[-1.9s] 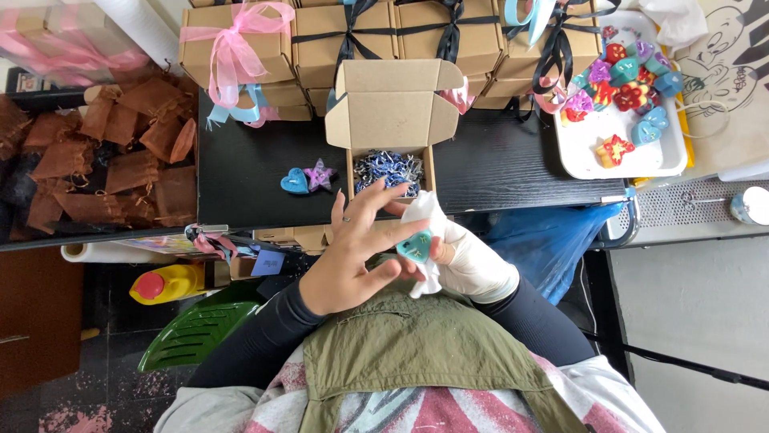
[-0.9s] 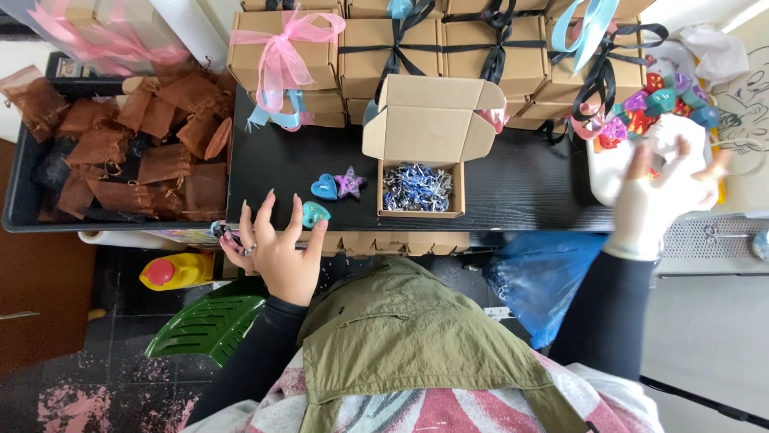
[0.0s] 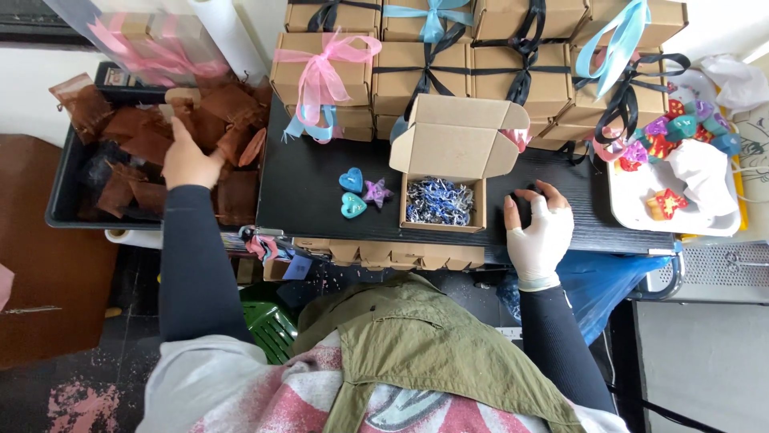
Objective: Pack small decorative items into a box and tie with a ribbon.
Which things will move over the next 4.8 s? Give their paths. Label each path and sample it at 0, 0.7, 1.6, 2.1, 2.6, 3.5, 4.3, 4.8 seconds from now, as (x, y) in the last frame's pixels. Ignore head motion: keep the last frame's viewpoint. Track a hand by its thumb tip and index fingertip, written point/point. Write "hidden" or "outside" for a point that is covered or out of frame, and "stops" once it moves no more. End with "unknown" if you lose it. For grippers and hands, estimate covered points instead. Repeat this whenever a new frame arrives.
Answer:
black organza pouch: hidden hidden hidden hidden hidden (142, 174) (392, 273) (416, 295)
black organza pouch: hidden hidden hidden hidden hidden hidden (343, 295) (364, 292)
left hand: (220, 148)/(164, 113) (172, 130)/(109, 90) (189, 173)/(189, 160) (175, 156)/(145, 158) (99, 148)/(120, 157) (161, 161)/(156, 156) (381, 247)/(370, 259) (391, 226)/(381, 254)
right hand: (508, 201)/(519, 194) (506, 195)/(518, 190) (505, 195)/(517, 190) (507, 194)/(519, 193) (509, 193)/(519, 190) (508, 192)/(519, 188) (411, 293)/(407, 271) (417, 324)/(446, 308)

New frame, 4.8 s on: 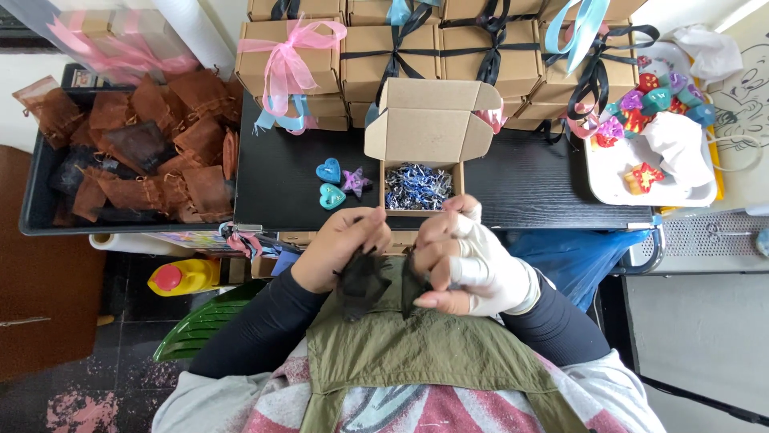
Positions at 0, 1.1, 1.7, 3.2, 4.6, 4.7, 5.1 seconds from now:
purple star candle: (354, 182) (354, 182) hidden (408, 242) (390, 236) (394, 234) (411, 281)
black organza pouch: (415, 283) (346, 241) (302, 245) (388, 251) (387, 247) (391, 245) (410, 278)
left hand: (383, 215)/(375, 244) (374, 277)/(363, 237) (324, 255)/(310, 231) (395, 275)/(400, 242) (415, 270)/(407, 234) (417, 274)/(409, 233) (393, 267)/(413, 253)
right hand: (418, 311)/(446, 293) (355, 267)/(372, 243) (337, 220)/(322, 176) (408, 282)/(410, 230) (397, 266)/(412, 251) (404, 264)/(417, 248) (431, 276)/(447, 261)

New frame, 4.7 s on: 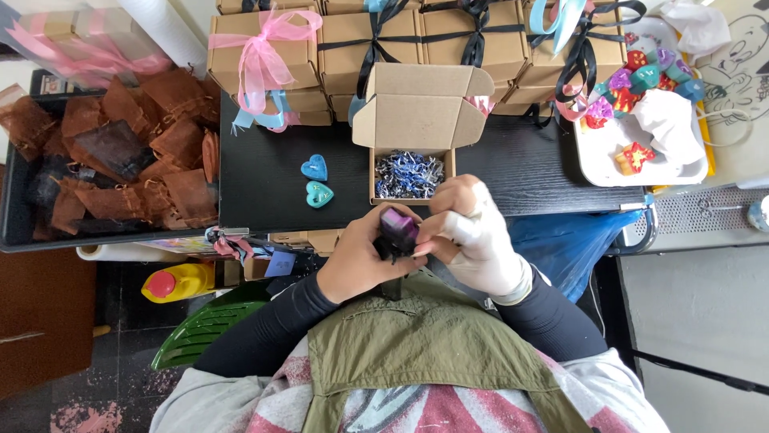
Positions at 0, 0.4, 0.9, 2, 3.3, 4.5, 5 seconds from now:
purple star candle: (398, 225) (418, 271) (421, 261) (415, 267) (414, 237) (423, 226) (416, 187)
black organza pouch: (395, 236) (417, 269) (421, 260) (418, 265) (419, 240) (426, 221) (410, 177)
black organza pouch: hidden hidden hidden hidden (382, 278) (396, 239) hidden
left hand: (423, 263)/(413, 222) (398, 258)/(418, 242) (409, 230)/(417, 235) (393, 229)/(392, 242) (376, 228)/(383, 234) (426, 255)/(408, 227) (391, 207)/(391, 199)
right hand: (410, 254)/(422, 237) (438, 265)/(453, 249) (448, 231)/(448, 229) (452, 244)/(463, 235) (518, 244)/(522, 237) (427, 230)/(429, 208) (412, 176)/(427, 161)

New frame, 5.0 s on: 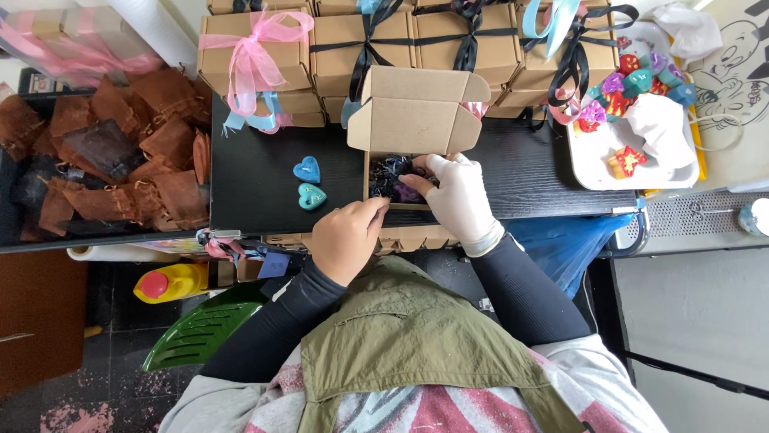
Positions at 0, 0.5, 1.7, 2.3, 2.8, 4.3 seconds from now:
black organza pouch: hidden hidden (411, 237) (394, 267) (382, 256) (295, 247)
left hand: (383, 210)/(383, 203) (381, 211)/(381, 204) (400, 238)/(402, 229) (396, 248)/(404, 234) (381, 242)/(387, 233) (310, 247)/(293, 232)
right hand: (403, 180)/(418, 165) (401, 177)/(416, 168) (437, 248)/(437, 210) (413, 259)/(420, 244) (403, 245)/(424, 240) (329, 235)/(308, 185)

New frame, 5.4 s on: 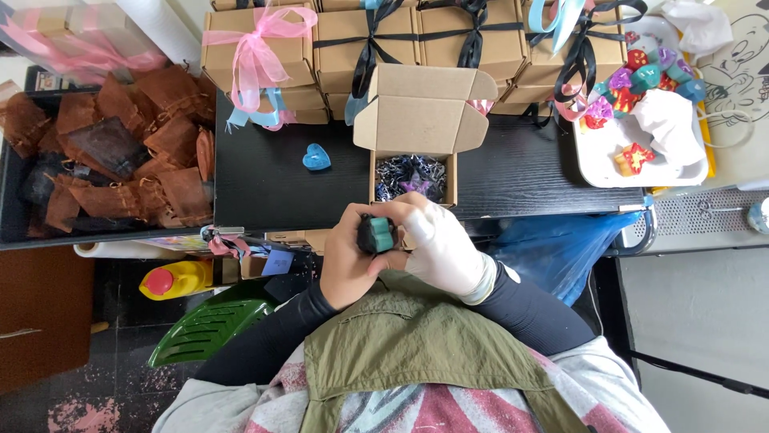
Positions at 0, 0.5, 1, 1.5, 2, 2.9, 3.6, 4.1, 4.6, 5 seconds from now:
teal heart candle: (381, 235) (377, 236) (377, 271) (377, 271) (368, 252) (455, 183) (443, 173) (436, 166) stops
black organza pouch: (374, 235) (376, 237) (383, 262) (381, 264) (372, 250) (465, 178) (420, 158) (435, 163) (441, 161) (433, 161)
left hand: (398, 248)/(380, 219) (402, 257)/(387, 214) (372, 241)/(391, 247) (378, 231)/(394, 245) (347, 201)/(371, 208) (403, 206)/(394, 196) (395, 210)/(392, 195) (430, 180)/(432, 155) (436, 180)/(434, 154) (333, 171)/(314, 146)
right hand: (372, 277)/(374, 213) (382, 265)/(392, 252) (418, 260)/(431, 257) (399, 262)/(413, 247) (414, 276)/(435, 260) (459, 190)/(451, 158) (428, 170)/(430, 145) (434, 191)/(447, 153) (432, 189)/(453, 148) (424, 182)/(450, 143)

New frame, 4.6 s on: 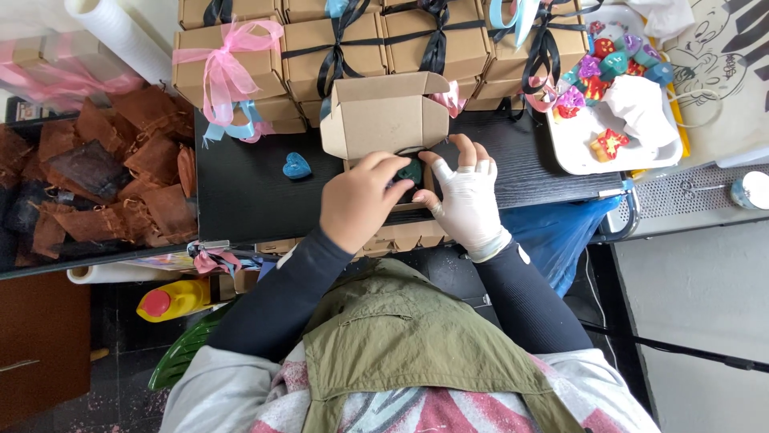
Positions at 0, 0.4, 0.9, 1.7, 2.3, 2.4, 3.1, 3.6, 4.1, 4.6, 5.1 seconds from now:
blue heart candle: (297, 166) (297, 166) (301, 164) (399, 239) (401, 278) (393, 288) (379, 265) (426, 287) (433, 282) stops
black organza pouch: hidden hidden hidden hidden (347, 241) (355, 248) (363, 236) (380, 293) (385, 292) (382, 267) (381, 261)
left hand: (410, 188)/(406, 162) (308, 187)/(287, 164) (316, 178)/(294, 151) (400, 262)/(399, 205) (295, 178)/(354, 172) (300, 180)/(359, 173) (307, 196)/(361, 173) (365, 234)/(394, 247) (361, 246)/(379, 263) (386, 275)/(382, 237) (396, 296)/(409, 236)
right hand: (408, 196)/(426, 155) (400, 190)/(422, 149) (404, 196)/(420, 153) (409, 250)/(388, 201) (401, 298)/(388, 260) (396, 309)/(377, 274) (383, 291)/(368, 253) (434, 317)/(408, 276) (445, 312)/(420, 276) (438, 311)/(414, 273) (437, 313)/(414, 276)

